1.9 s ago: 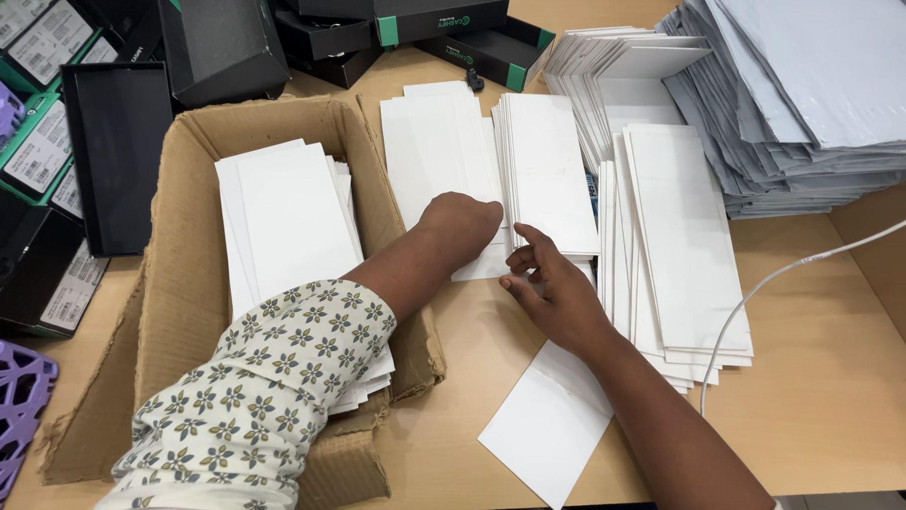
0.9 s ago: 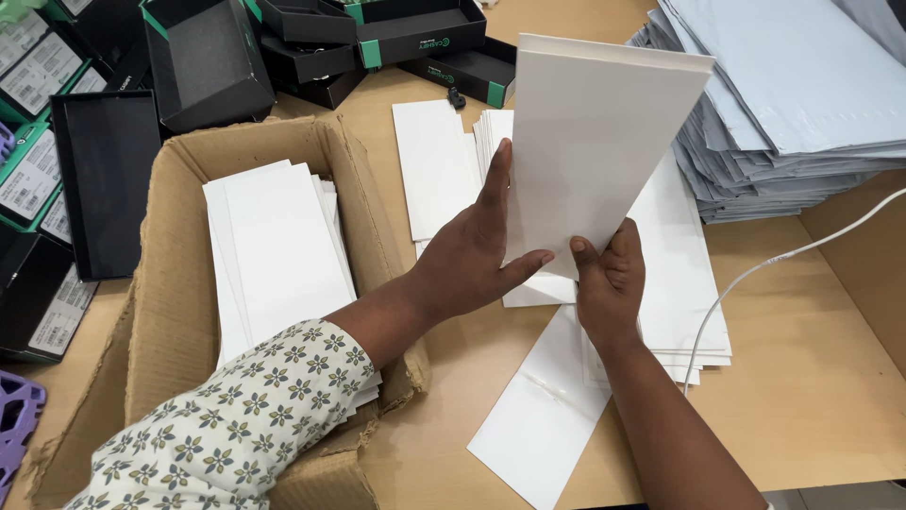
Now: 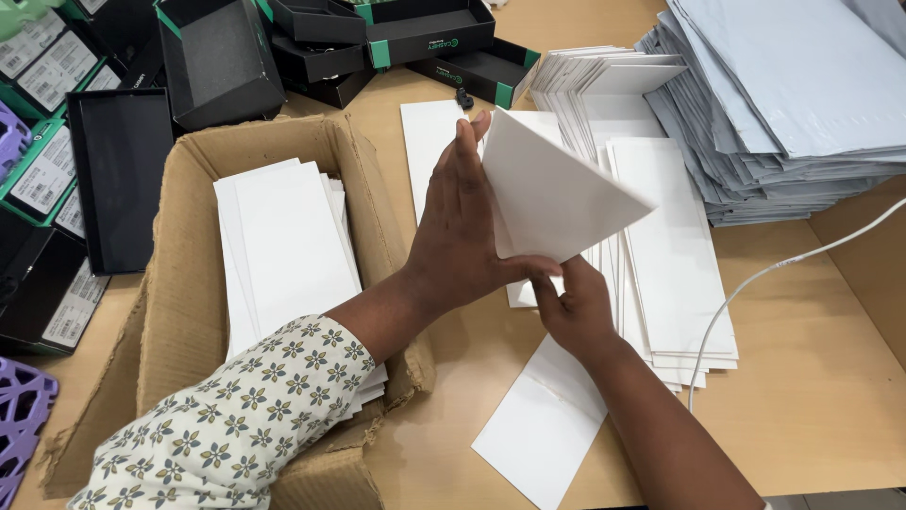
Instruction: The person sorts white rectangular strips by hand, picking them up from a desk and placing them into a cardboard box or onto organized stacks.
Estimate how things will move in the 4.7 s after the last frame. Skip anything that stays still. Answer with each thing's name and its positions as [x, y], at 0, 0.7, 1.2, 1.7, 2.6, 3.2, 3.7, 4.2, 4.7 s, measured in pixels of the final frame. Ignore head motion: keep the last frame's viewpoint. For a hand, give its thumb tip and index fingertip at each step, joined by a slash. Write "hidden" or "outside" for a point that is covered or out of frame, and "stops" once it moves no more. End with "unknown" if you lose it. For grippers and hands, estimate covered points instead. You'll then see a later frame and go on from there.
bunch of white strips: [558, 193] [309, 121] [299, 268] [276, 241] stops
bunch of white strips: [423, 149] [423, 149] [423, 149] [423, 149] [421, 186] [421, 222] [434, 283] [449, 288] [455, 271]
left hand: [557, 277]/[463, 134] [332, 70]/outside [332, 216]/[242, 156] [439, 182]/[443, 163] [494, 287]/[483, 214] [480, 307]/[463, 250] [460, 275]/[419, 191] [457, 286]/[443, 201] [458, 247]/[429, 193]
right hand: [539, 275]/[530, 259] [484, 301]/[500, 222] [485, 299]/[501, 231] [495, 290]/[502, 235] [499, 286]/[508, 232] [497, 285]/[505, 232] [494, 304]/[490, 288] [490, 310]/[495, 307] [497, 293]/[502, 290]

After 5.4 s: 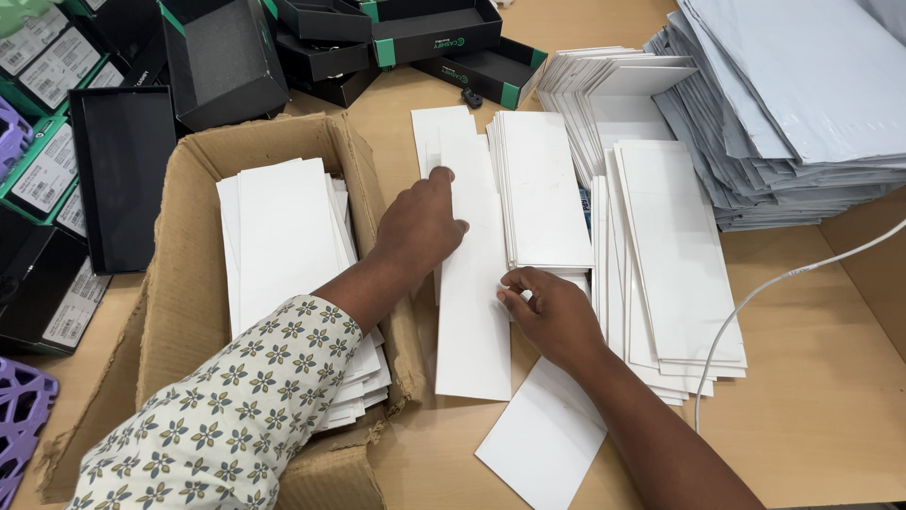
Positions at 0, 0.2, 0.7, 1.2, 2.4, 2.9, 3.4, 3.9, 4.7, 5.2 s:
bunch of white strips: [473, 272] [480, 270] [528, 153] [520, 196] [420, 138] [306, 287] [272, 250] [264, 268] [235, 263] [235, 263]
loose stack of white strips: [292, 271] [292, 271] [292, 271] [292, 271] [292, 271] [292, 271] [333, 316] [318, 312] [273, 280] [266, 283]
left hand: [463, 229]/[444, 178] [478, 241]/[429, 179] [486, 176]/[451, 111] [505, 195]/[496, 162] [470, 93]/outside [338, 220]/[275, 159] [351, 221]/[343, 180] [342, 240]/[323, 181] [345, 269]/[340, 239] [347, 299]/[342, 258]
right hand: [501, 296]/[506, 286] [502, 295]/[506, 280] [511, 283]/[521, 242] [517, 275]/[525, 250] [507, 290]/[545, 224] [510, 284]/[538, 222] [509, 283]/[534, 225] [510, 286]/[532, 229] [510, 287]/[528, 233] [508, 285]/[523, 232]

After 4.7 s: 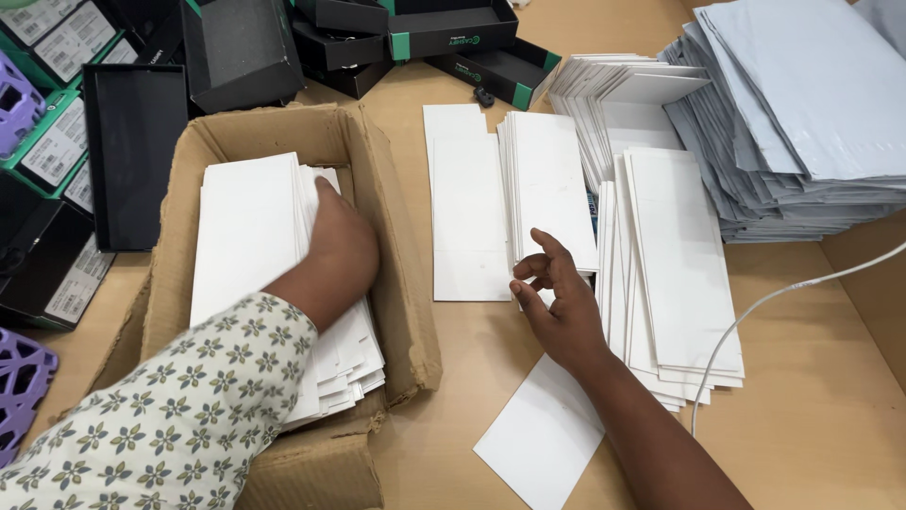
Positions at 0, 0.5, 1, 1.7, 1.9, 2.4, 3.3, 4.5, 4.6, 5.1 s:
bunch of white strips: [469, 215] [469, 215] [469, 215] [469, 215] [469, 215] [469, 215] [469, 215] [476, 338] [479, 353] [467, 375]
loose stack of white strips: [276, 269] [269, 272] [311, 309] [266, 282] [261, 290] [256, 290] [256, 274] stops
left hand: [348, 262]/[344, 231] [348, 292]/[345, 250] [335, 221]/[340, 199] [350, 314]/[346, 304] [335, 356]/[346, 314] [343, 340]/[350, 285] [490, 241]/[479, 219] [487, 298]/[469, 235] [491, 292]/[472, 226] [496, 301]/[482, 232]
right hand: [515, 288]/[535, 234] [513, 286]/[531, 233] [516, 287]/[531, 238] [520, 284]/[536, 236] [520, 281]/[534, 233] [519, 282]/[534, 236] [507, 292]/[507, 264] [489, 318]/[490, 278] [490, 316]/[495, 280] [486, 327]/[494, 274]

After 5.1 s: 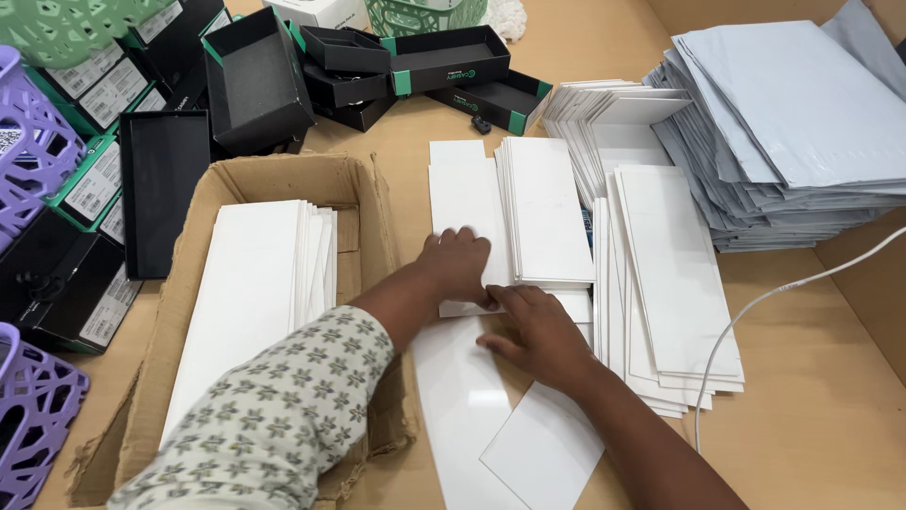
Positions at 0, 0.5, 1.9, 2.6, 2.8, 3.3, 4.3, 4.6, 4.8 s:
bunch of white strips: [463, 390] [467, 347] [466, 407] [495, 433] [497, 474] [576, 195] [500, 188] [270, 166] [234, 288]
left hand: [492, 316]/[476, 249] [491, 302]/[481, 269] [456, 322]/[439, 297] [492, 201]/[483, 216] [496, 207]/[487, 224] [454, 214]/[532, 198] [511, 140]/[496, 104] [287, 68]/[249, 7] [246, 210]/[217, 160]
right hand: [480, 342]/[486, 290] [476, 394]/[482, 274] outside/[460, 493] outside/[536, 503] outside [683, 161]/[728, 136] [495, 276]/[521, 236] [495, 276]/[510, 228] [497, 266]/[510, 232]

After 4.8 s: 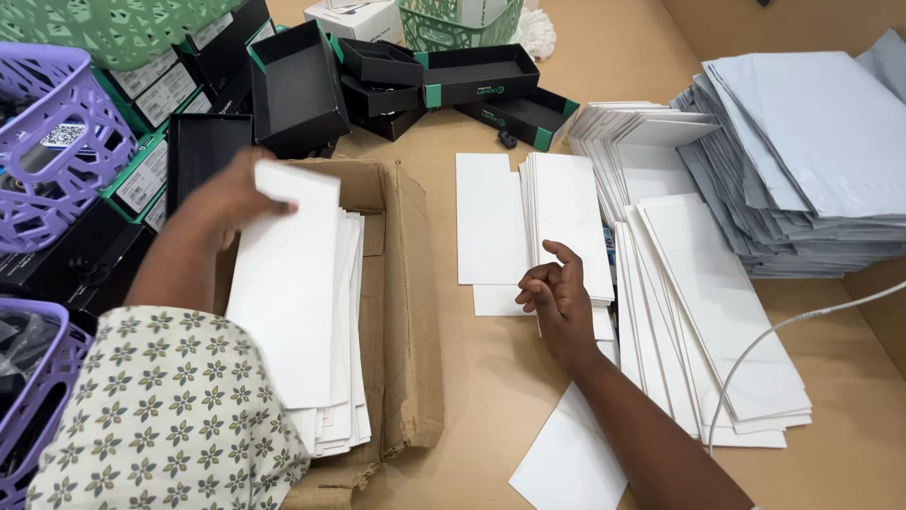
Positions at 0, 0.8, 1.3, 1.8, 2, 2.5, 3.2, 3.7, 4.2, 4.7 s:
white rectangular strip: [490, 220] [484, 217] [482, 228] [486, 227] [490, 227] [460, 226] [470, 242] [490, 239] [489, 253] [493, 246]
white rectangular strip: [495, 300] [482, 297] hidden hidden hidden [498, 197] [499, 212] [496, 204] [511, 229] [511, 229]
left hand: [293, 212]/[269, 164] [310, 219]/[296, 164] [533, 279]/[470, 237] [521, 263]/[456, 246] [522, 263]/[450, 244] [518, 256]/[450, 245] [533, 289]/[478, 267] [530, 268]/[465, 252] [529, 268]/[469, 269] [514, 249]/[467, 261]
right hand: [530, 278]/[544, 245] [469, 316]/[485, 263] [477, 324]/[483, 323] [461, 332]/[498, 280] [464, 332]/[505, 289] [440, 337]/[459, 298] [486, 310]/[499, 279] [476, 316]/[504, 273] [499, 299]/[519, 261] [494, 296]/[519, 262]

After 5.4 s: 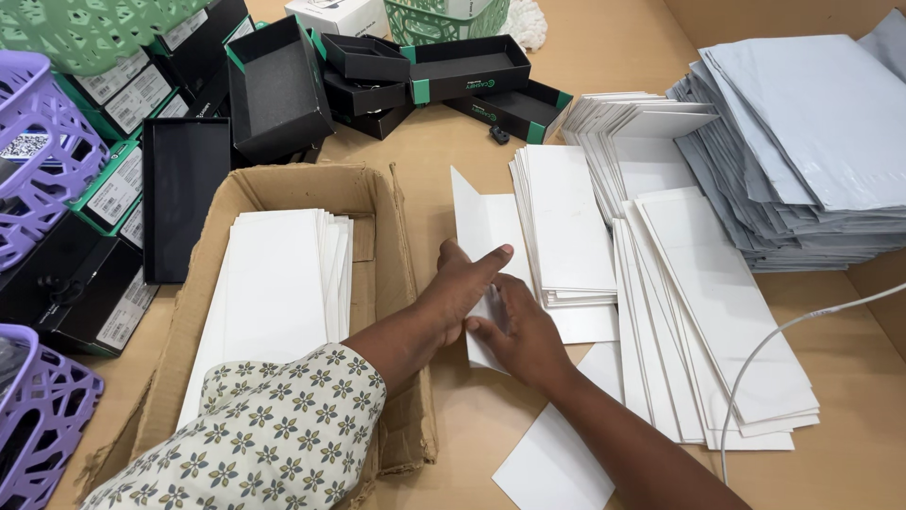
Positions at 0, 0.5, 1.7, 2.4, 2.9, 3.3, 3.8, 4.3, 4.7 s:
white rectangular strip: [474, 241] [497, 249] [473, 197] [466, 198] [447, 229] [417, 216] [430, 221] [446, 237] [515, 233]
white rectangular strip: [507, 241] [507, 241] [491, 288] [459, 382] [477, 408] [516, 365] [553, 195] [465, 248] [524, 235]
left hand: [508, 244]/[471, 251] [471, 209]/[456, 211] [486, 226]/[483, 211] [491, 237]/[472, 197] [464, 243]/[461, 212] [435, 243]/[428, 198] [447, 239]/[452, 254] [460, 211]/[456, 202] [505, 252]/[510, 230]
right hand: [467, 323]/[493, 279] [532, 317]/[528, 271] [455, 392]/[482, 311] [445, 474]/[435, 420] [466, 496]/[445, 459] [597, 387]/[497, 358] [592, 275]/[582, 230] [507, 359]/[475, 308] [519, 322]/[570, 264]

